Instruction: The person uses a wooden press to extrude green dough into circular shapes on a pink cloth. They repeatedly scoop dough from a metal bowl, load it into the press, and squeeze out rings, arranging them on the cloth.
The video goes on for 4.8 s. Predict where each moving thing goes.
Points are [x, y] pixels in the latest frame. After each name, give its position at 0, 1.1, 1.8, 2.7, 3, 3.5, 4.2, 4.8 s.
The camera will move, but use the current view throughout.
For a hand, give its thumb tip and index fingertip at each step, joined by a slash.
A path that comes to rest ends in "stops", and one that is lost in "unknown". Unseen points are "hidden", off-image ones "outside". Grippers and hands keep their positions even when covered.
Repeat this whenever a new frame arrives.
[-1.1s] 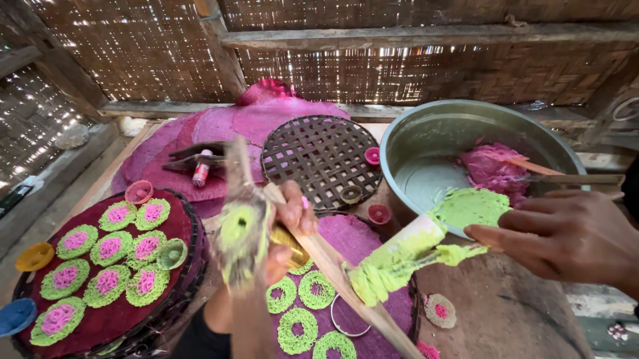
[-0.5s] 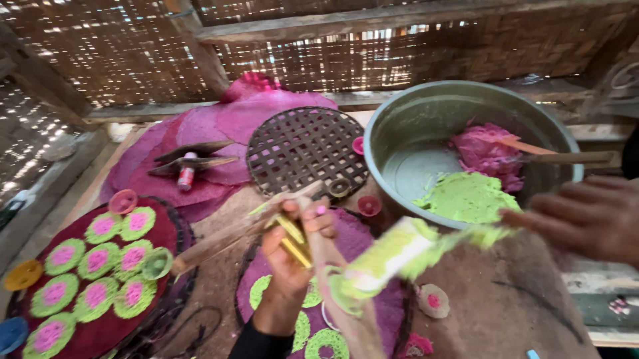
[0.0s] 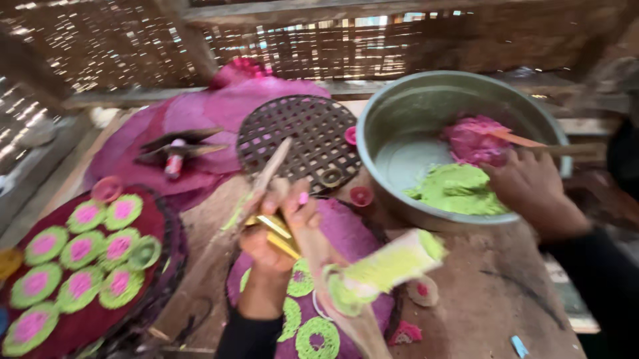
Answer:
wooden dough press: [300, 249] [366, 319] [394, 264] [362, 274] [357, 268] [357, 277] [276, 269] [277, 267]
left hand: [255, 201]/[268, 210] [352, 336]/[348, 313] [244, 209]/[291, 188] [275, 225]/[288, 232] [270, 214]/[279, 223] [250, 227]/[279, 215] [296, 292]/[272, 255] [297, 298]/[277, 261]
right hand: [485, 183]/[487, 180] outside/[401, 273] [483, 282]/[475, 303] [399, 281]/[420, 309] [388, 278]/[404, 288] [404, 289]/[425, 308] [321, 312]/[311, 291] [337, 304]/[328, 271]

